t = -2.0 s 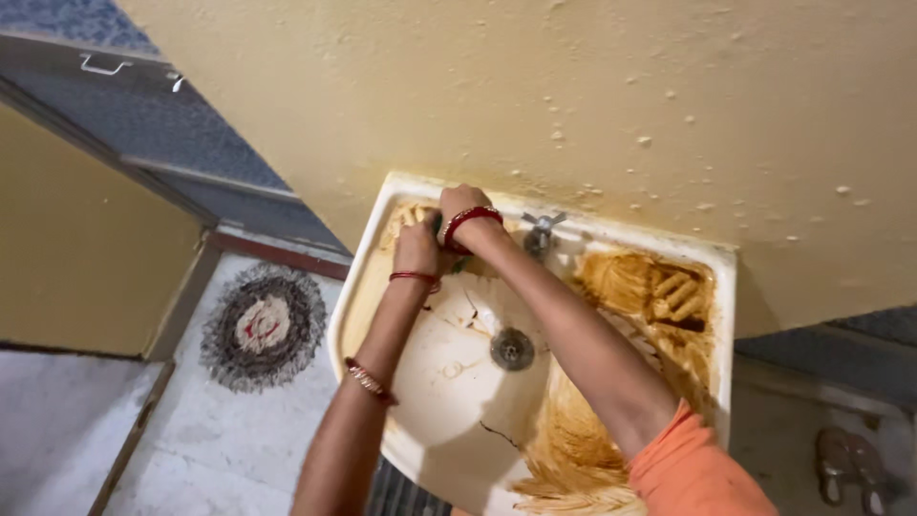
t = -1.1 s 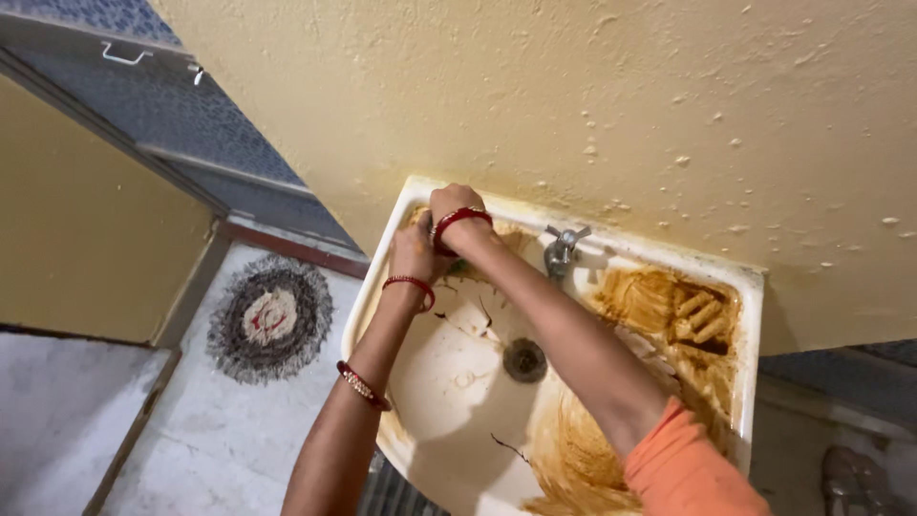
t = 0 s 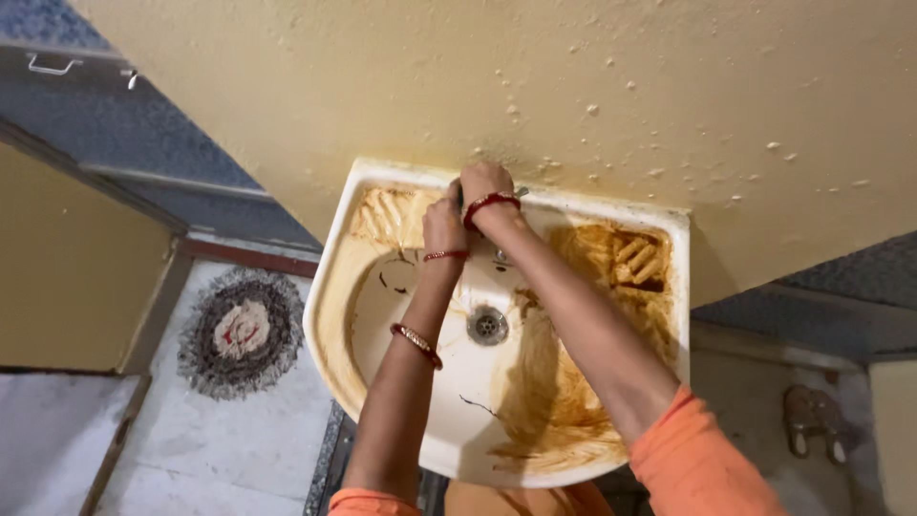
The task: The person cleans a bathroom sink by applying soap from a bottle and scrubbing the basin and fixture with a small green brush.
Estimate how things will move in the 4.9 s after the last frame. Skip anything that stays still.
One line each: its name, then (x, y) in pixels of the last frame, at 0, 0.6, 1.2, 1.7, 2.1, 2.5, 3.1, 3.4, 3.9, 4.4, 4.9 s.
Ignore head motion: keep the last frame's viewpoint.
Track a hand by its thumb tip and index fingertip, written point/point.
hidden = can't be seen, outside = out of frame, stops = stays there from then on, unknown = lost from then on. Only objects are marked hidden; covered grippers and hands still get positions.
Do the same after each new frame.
small green scrub brush: (458, 201) (530, 200) (560, 252) (554, 233) (546, 234) (540, 234) (530, 235) (537, 229) (572, 236) (605, 231) (620, 243)
left hand: (473, 216)/(460, 179) (554, 229)/(527, 185) (571, 263)/(556, 234) (577, 265)/(552, 225) (551, 231)/(531, 217) (549, 234)/(534, 215) (545, 241)/(526, 229) (548, 240)/(526, 214) (579, 248)/(565, 218) (613, 232)/(606, 216) (635, 256)/(626, 231)
right hand: (473, 195)/(476, 193) (539, 207)/(538, 196) (564, 236)/(567, 229) (569, 232)/(569, 222) (517, 203)/(510, 196) (505, 219)/(498, 211) (513, 211)/(506, 206) (557, 241)/(537, 214) (577, 255)/(571, 224) (618, 229)/(620, 219) (630, 252)/(638, 240)

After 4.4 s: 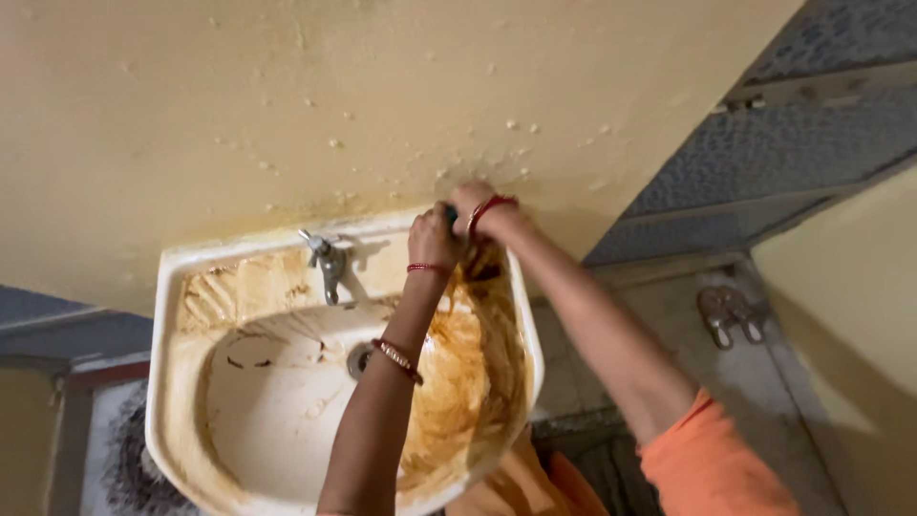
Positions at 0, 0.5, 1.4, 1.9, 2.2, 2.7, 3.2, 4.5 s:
small green scrub brush: (454, 224) (468, 231) (483, 246) (491, 268) (489, 242) (476, 317) (463, 390) (461, 382)
left hand: (461, 222)/(450, 209) (485, 239)/(470, 218) (492, 253)/(480, 234) (507, 289)/(489, 257) (507, 252)/(488, 226) (501, 336)/(472, 305) (481, 407)/(452, 379) (484, 402)/(450, 375)
right hand: (465, 218)/(466, 207) (478, 236)/(483, 223) (489, 259)/(499, 237) (494, 275)/(505, 249) (495, 259)/(504, 240) (483, 332)/(491, 307) (454, 401)/(469, 365) (462, 393)/(470, 367)

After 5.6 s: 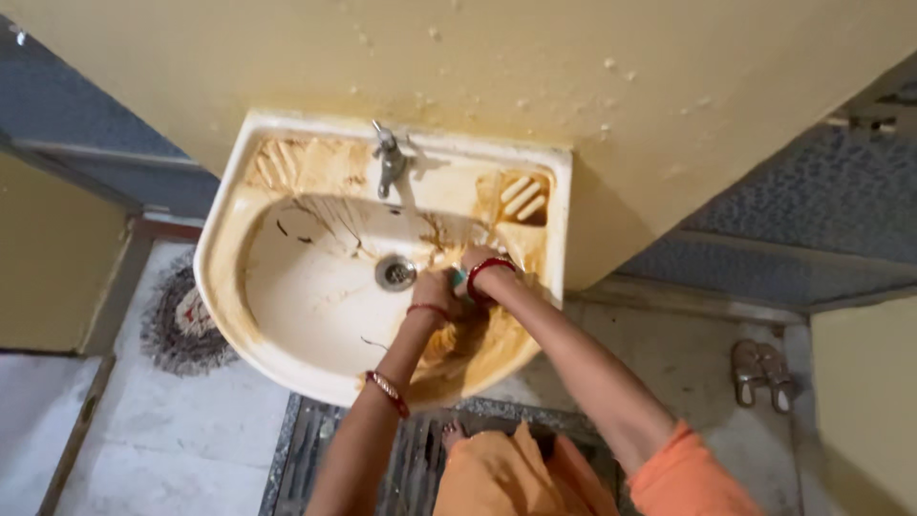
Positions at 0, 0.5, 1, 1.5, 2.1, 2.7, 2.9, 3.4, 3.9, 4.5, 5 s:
small green scrub brush: (457, 285) (442, 278) (461, 275) (454, 272) (463, 284) (457, 289) (449, 265) (438, 280) (415, 318) (399, 296) (406, 283)
left hand: (470, 304)/(454, 285) (451, 292)/(442, 257) (476, 290)/(459, 262) (461, 292)/(452, 266) (476, 302)/(461, 274) (464, 304)/(453, 271) (456, 277)/(443, 248) (447, 285)/(435, 272) (423, 325)/(410, 292) (404, 307)/(390, 285) (413, 298)/(404, 266)
right hand: (460, 284)/(473, 272) (443, 285)/(457, 264) (459, 265)/(465, 258) (466, 276)/(471, 266) (470, 289)/(473, 276) (461, 289)/(460, 274) (453, 264)/(449, 252) (444, 290)/(447, 273) (425, 312)/(427, 294) (404, 294)/(409, 282) (414, 281)/(415, 272)

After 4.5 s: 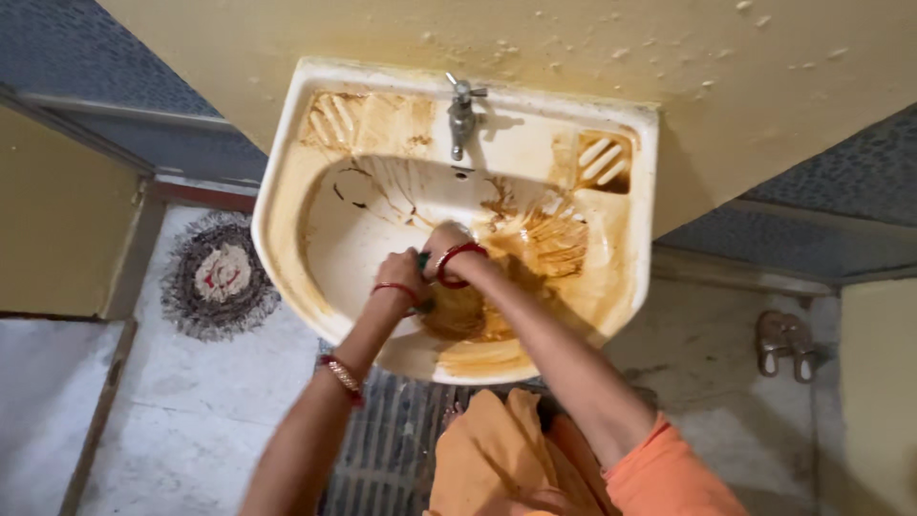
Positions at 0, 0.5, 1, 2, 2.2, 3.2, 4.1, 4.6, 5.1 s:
small green scrub brush: (424, 275) (433, 262) (465, 273) (476, 255) (475, 259) (476, 275) (465, 281) (497, 228) (517, 259)
left hand: (430, 286)/(413, 264) (440, 276)/(428, 243) (486, 287)/(466, 266) (484, 274)/(471, 237) (482, 277)/(472, 236) (484, 279)/(478, 250) (476, 288)/(474, 261) (511, 238)/(493, 210) (521, 278)/(518, 244)
right hand: (430, 273)/(433, 260) (444, 260)/(443, 250) (468, 248)/(474, 241) (475, 262)/(480, 243) (474, 263)/(477, 240) (502, 333)/(512, 309) (541, 281)/(574, 233) (544, 265)/(572, 223) (549, 266)/(580, 219)

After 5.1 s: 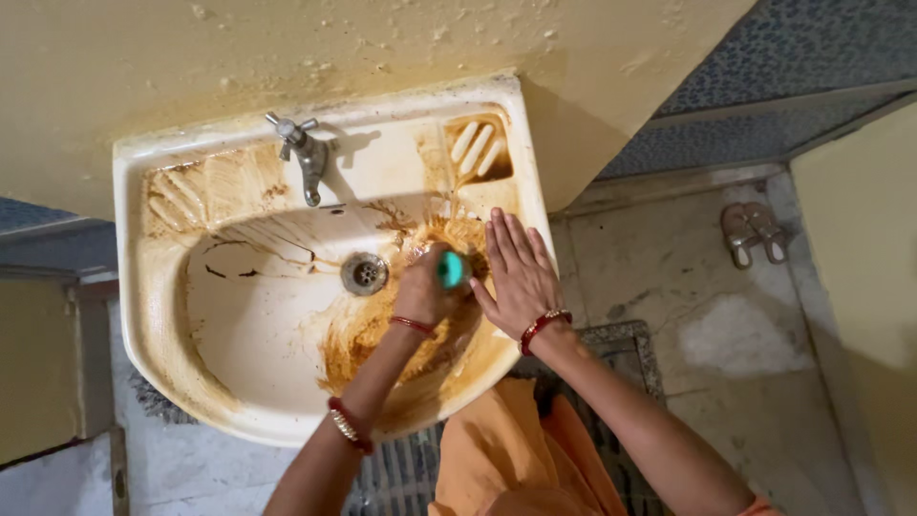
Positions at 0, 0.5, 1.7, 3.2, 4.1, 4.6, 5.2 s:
small green scrub brush: (453, 269) (421, 260) (454, 255) (449, 111) (377, 131) (443, 110) (480, 130)
left hand: (463, 288)/(450, 253) (434, 262)/(411, 241) (473, 260)/(450, 242) (471, 143)/(456, 84) (409, 161)/(385, 116) (452, 132)/(432, 95) (488, 150)/(479, 111)
right hand: (476, 276)/(493, 217) (483, 243)/(491, 184) (480, 228)/(481, 179) (507, 197)/(515, 148) (506, 193)/(515, 144) (504, 196)/(514, 146) (508, 193)/(523, 137)

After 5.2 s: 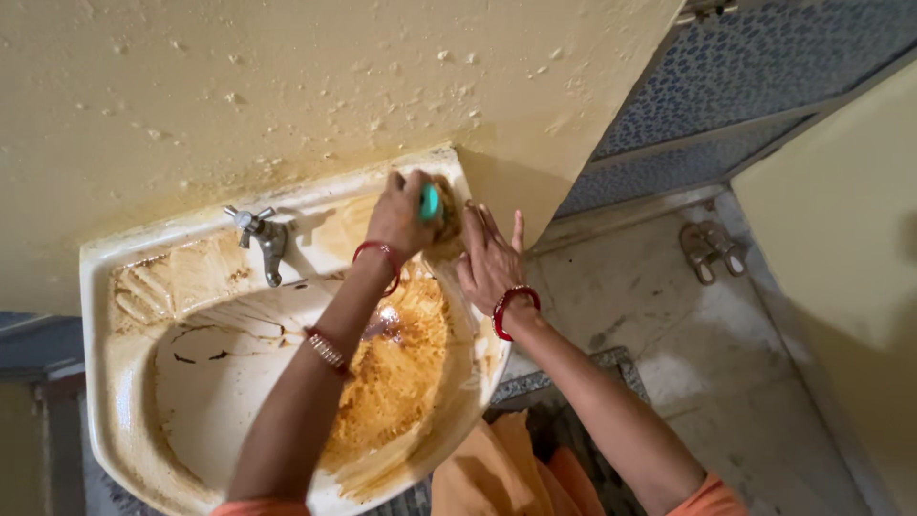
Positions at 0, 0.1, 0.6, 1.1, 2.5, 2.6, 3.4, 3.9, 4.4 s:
small green scrub brush: (433, 205) (431, 186) (453, 215) (446, 230) (478, 336) (472, 335) (414, 292) (432, 309) (421, 277)
left hand: (443, 221)/(430, 188) (443, 196)/(426, 162) (456, 206)/(440, 174) (454, 254)/(444, 210) (480, 332)/(462, 281) (485, 364)/(478, 315) (435, 299)/(400, 279) (451, 323)/(416, 300) (437, 291)/(400, 267)
right hand: (466, 259)/(472, 208) (462, 265)/(470, 209) (473, 250)/(483, 205) (481, 252)/(487, 209) (479, 239)/(472, 200) (479, 239)/(470, 203) (482, 257)/(477, 215) (482, 253)/(476, 217) (450, 293)/(433, 245)

